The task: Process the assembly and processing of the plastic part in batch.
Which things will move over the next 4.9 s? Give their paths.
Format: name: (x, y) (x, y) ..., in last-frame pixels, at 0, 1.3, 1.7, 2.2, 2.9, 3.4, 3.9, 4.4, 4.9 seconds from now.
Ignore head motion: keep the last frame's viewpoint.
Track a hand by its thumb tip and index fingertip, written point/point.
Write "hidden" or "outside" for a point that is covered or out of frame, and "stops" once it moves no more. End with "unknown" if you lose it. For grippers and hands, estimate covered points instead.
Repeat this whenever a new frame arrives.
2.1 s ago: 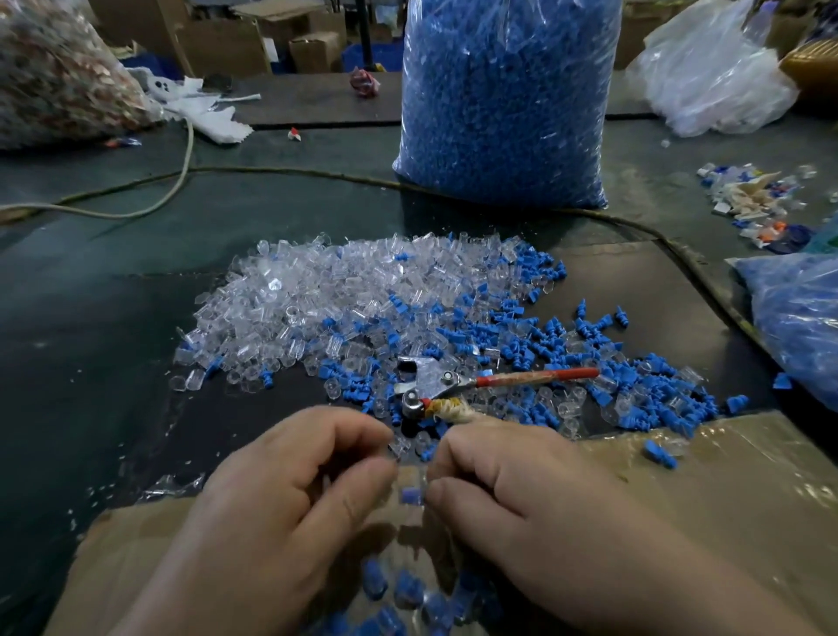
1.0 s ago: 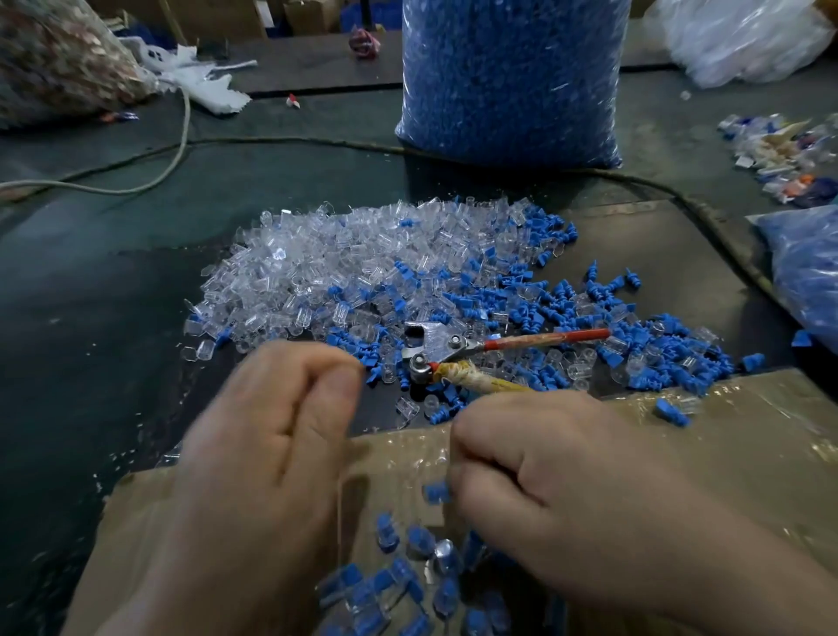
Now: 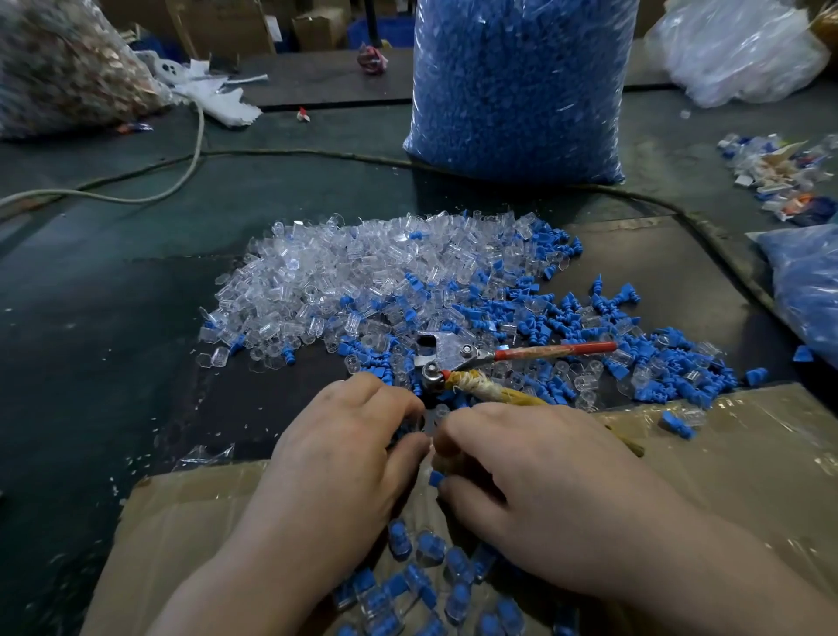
pliers with red and yellow handles: (474, 368) (474, 368) (474, 368) (474, 368) (474, 368) (466, 365) (462, 380) (465, 390) (474, 399)
clear plastic cap: hidden (427, 399) (422, 406) (438, 422) (431, 424) (406, 414) (385, 379) (383, 373) (389, 382)
blue plastic plug: hidden (482, 389) (495, 365) (451, 413) (440, 422) (417, 410) (386, 390) (381, 386) (388, 394)
left hand: (430, 435)/(430, 416) (434, 426)/(414, 396) (414, 420)/(416, 398) (445, 443)/(451, 427) (467, 464)/(445, 423) (414, 424)/(413, 404) (426, 424)/(383, 382) (385, 404)/(370, 373) (394, 408)/(379, 380)
right hand: (422, 482)/(446, 469) (472, 411)/(456, 394) (482, 382)/(463, 371) (453, 427)/(424, 396) (451, 418)/(439, 406) (483, 403)/(491, 330) (482, 430)/(475, 362) (486, 443)/(469, 364) (491, 448)/(475, 381)

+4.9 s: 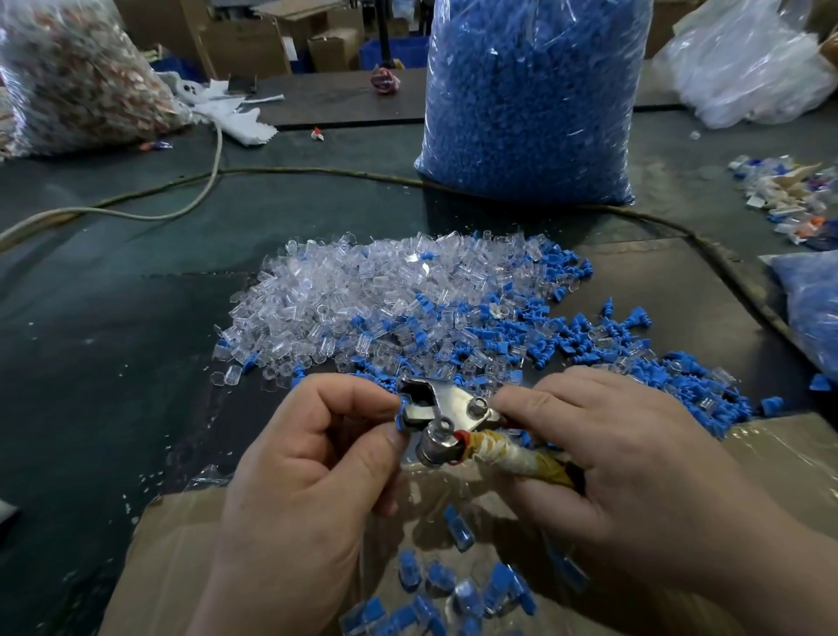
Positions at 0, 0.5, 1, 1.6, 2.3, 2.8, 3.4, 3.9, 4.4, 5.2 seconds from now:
pliers with red and yellow handles: (484, 429) (475, 408) (483, 411) stops
clear plastic cap: (401, 410) (427, 454) (441, 463) hidden hidden hidden hidden hidden hidden hidden
blue plastic plug: (399, 422) (435, 451) (444, 458) (470, 539) hidden hidden hidden hidden hidden hidden
clear plastic cap: hidden hidden hidden hidden hidden hidden (477, 435) (476, 432) (399, 415) (407, 431)
blue plastic plug: hidden hidden hidden hidden hidden hidden (481, 448) (493, 439) (515, 413) hidden
left hand: (406, 437)/(391, 408) (421, 453)/(423, 424) (440, 429)/(440, 456) (470, 532)/(469, 519) (400, 450)/(404, 407) (400, 435)/(402, 428) (494, 466)/(463, 426) (495, 482)/(472, 445) (394, 436)/(410, 397) (383, 429)/(419, 415)
right hand: (502, 479)/(486, 408) (477, 452)/(484, 387) (462, 441)/(470, 458) (450, 521)/(458, 507) (471, 446)/(465, 450) (473, 438)/(462, 445) (473, 454)/(454, 403) (471, 450)/(454, 420) (496, 425)/(479, 412) (516, 418)/(512, 399)

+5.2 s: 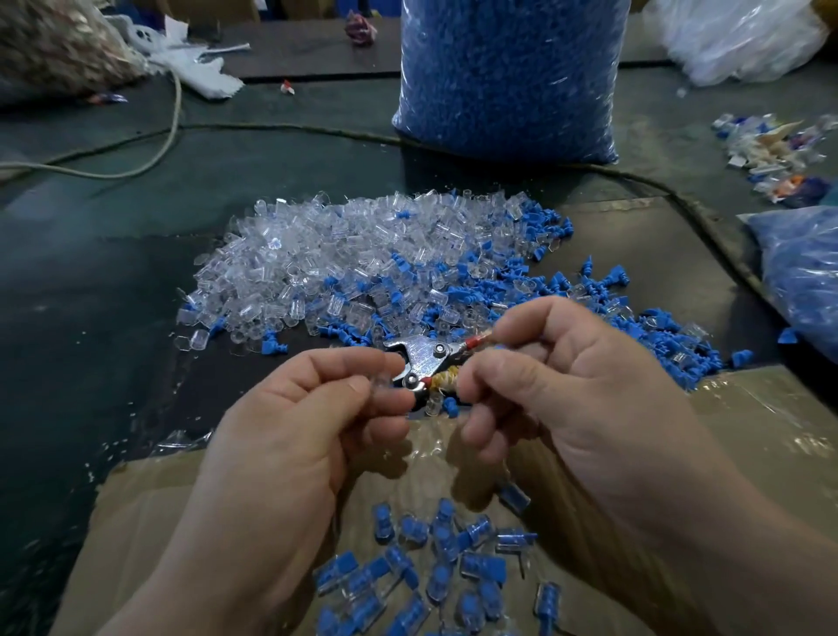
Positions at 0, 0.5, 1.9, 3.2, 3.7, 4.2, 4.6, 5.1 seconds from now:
clear plastic cap: (380, 387) (401, 391) (394, 397) (355, 344) (358, 341) (369, 348) (361, 360) (385, 390)
blue plastic plug: hidden hidden (404, 395) (357, 360) (359, 356) (368, 366) (360, 371) (391, 385)
left hand: (356, 387)/(391, 370) (395, 404)/(395, 374) (399, 408)/(397, 390) (353, 368)/(348, 358) (351, 370)/(348, 356) (403, 384)/(363, 362) (372, 360)/(350, 359) (380, 389)/(381, 373)
right hand: (487, 366)/(484, 349) (455, 391)/(461, 390) (479, 386)/(490, 281) (480, 393)/(475, 343) (481, 408)/(475, 339) (488, 419)/(469, 359) (471, 422)/(464, 353) (454, 381)/(471, 325)

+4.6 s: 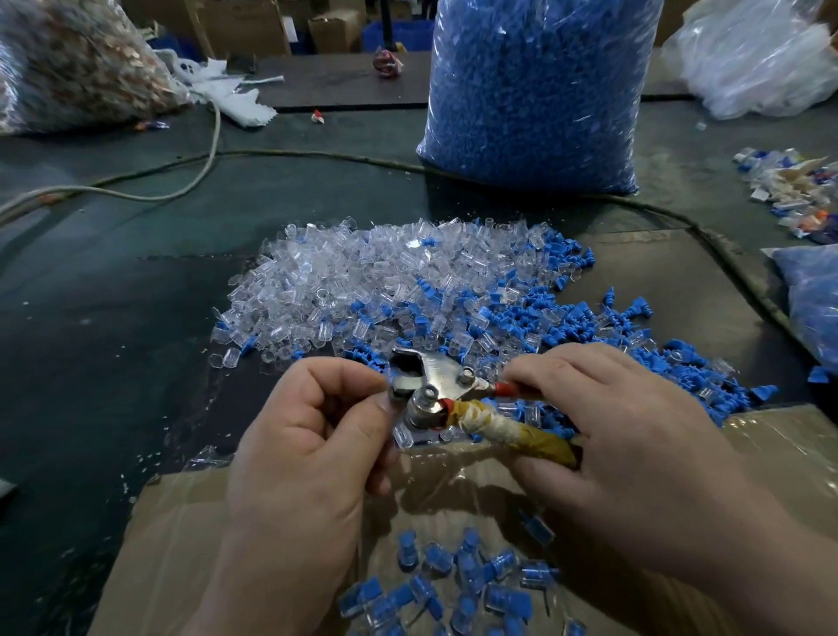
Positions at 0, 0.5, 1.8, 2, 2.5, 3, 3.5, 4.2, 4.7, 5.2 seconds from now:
pliers with red and yellow handles: (478, 400) (482, 385) stops
clear plastic cap: (394, 389) (414, 419) hidden hidden hidden hidden hidden hidden hidden hidden
blue plastic plug: (393, 400) (421, 414) hidden hidden hidden hidden hidden hidden hidden hidden
left hand: (406, 391)/(382, 388) (408, 418)/(411, 402) (469, 552)/(466, 510) (463, 462)/(439, 441) (435, 425)/(425, 412) (404, 410)/(410, 411) (403, 415)/(414, 397) (400, 408)/(402, 381) (412, 412)/(414, 385) (407, 402)/(413, 398)
right hand: (500, 456)/(491, 385) (482, 413)/(497, 356) (455, 510)/(478, 514) (460, 470)/(479, 471) (436, 439)/(438, 413) (452, 425)/(461, 434) (453, 435)/(459, 436) (536, 359)/(540, 326) (456, 317)/(517, 281) (494, 288)/(493, 276)

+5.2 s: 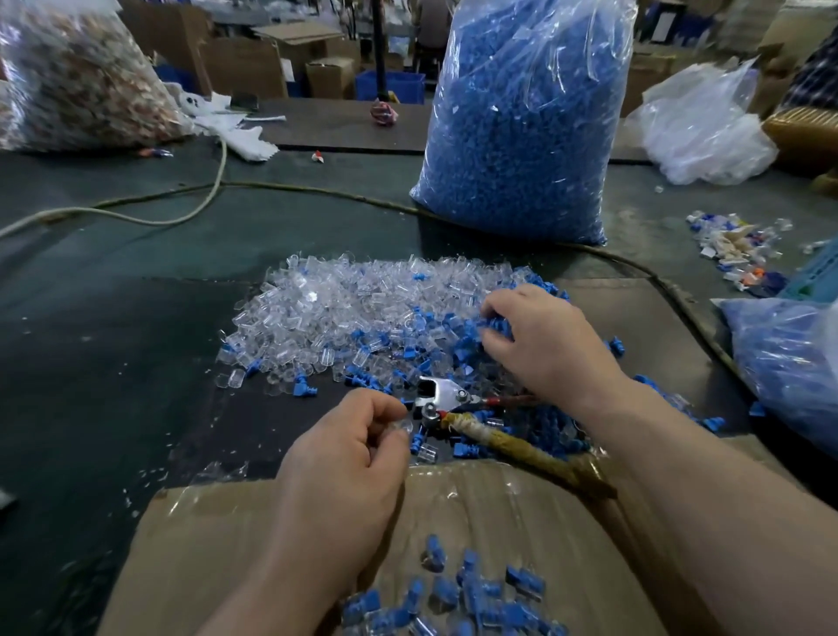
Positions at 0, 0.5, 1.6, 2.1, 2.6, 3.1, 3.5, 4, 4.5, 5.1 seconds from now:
pliers with red and yellow handles: (471, 413) (471, 413) (471, 413) (471, 413) (471, 413) (466, 401) (468, 405) (468, 403) (473, 402) (481, 428)
clear plastic cap: (402, 428) (392, 426) (429, 436) (427, 434) (426, 447) (410, 437) (409, 434) (410, 436) (406, 409) (403, 411)
blue plastic plug: hidden hidden (527, 389) (489, 416) (444, 449) (419, 432) (416, 430) (416, 432) (403, 421) (402, 425)
handful of blue and clear plastic pieces: (498, 328) (419, 439) (453, 448) stops
left hand: (404, 424)/(410, 420) (394, 427)/(403, 414) (420, 446)/(432, 436) (428, 444)/(438, 435) (473, 476)/(456, 444) (419, 457)/(416, 434) (413, 446)/(415, 428) (413, 448)/(415, 430) (401, 441)/(398, 418) (390, 434)/(403, 422)
right hand: (481, 324)/(480, 313) (422, 439)/(416, 424) (529, 389)/(502, 373) (473, 434)/(456, 429) (456, 456)/(430, 441) (484, 452)/(480, 364) (490, 474)/(482, 383) (482, 441)/(485, 378) (511, 463)/(487, 398) (535, 493)/(475, 399)

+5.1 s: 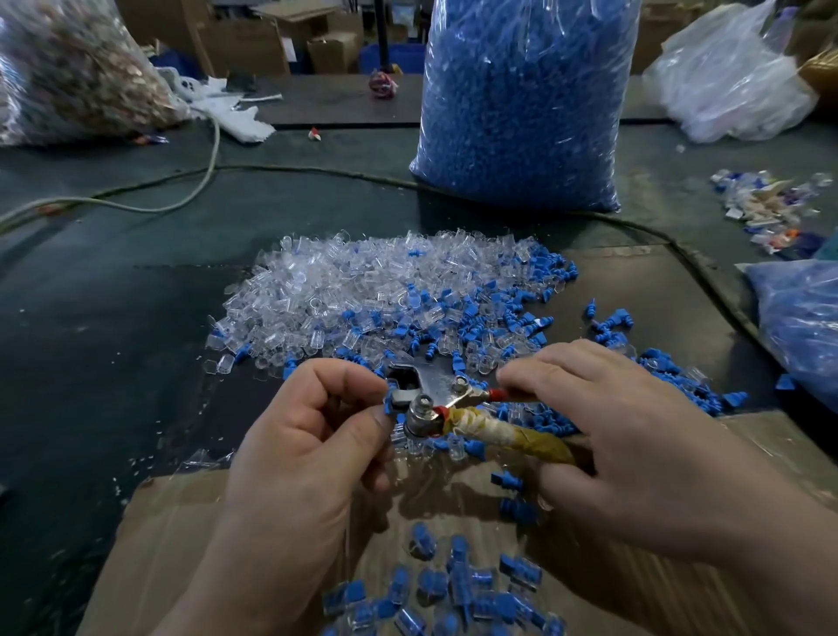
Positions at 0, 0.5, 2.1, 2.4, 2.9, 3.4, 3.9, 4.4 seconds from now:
pliers with red and yellow handles: (471, 407) (492, 376) (493, 387) stops
clear plastic cap: (390, 391) (372, 404) (442, 454) hidden hidden hidden hidden hidden
blue plastic plug: (389, 405) (378, 398) (465, 455) (406, 508) hidden hidden hidden hidden
blue plastic plug: hidden hidden hidden hidden hidden (489, 445) (452, 416) (481, 426)
left hand: (379, 415)/(388, 401) (375, 414)/(375, 402) (427, 448)/(425, 445) (406, 483)/(394, 482) (460, 490)/(421, 505) (430, 448)/(434, 430) (450, 444)/(447, 411) (477, 446)/(465, 425)
right hand: (530, 475)/(467, 376) (525, 435)/(504, 368) (474, 451)/(526, 520) (511, 514)/(546, 469) (472, 449)/(493, 457) (494, 434)/(501, 443) (446, 444)/(444, 459) (463, 457)/(431, 418)

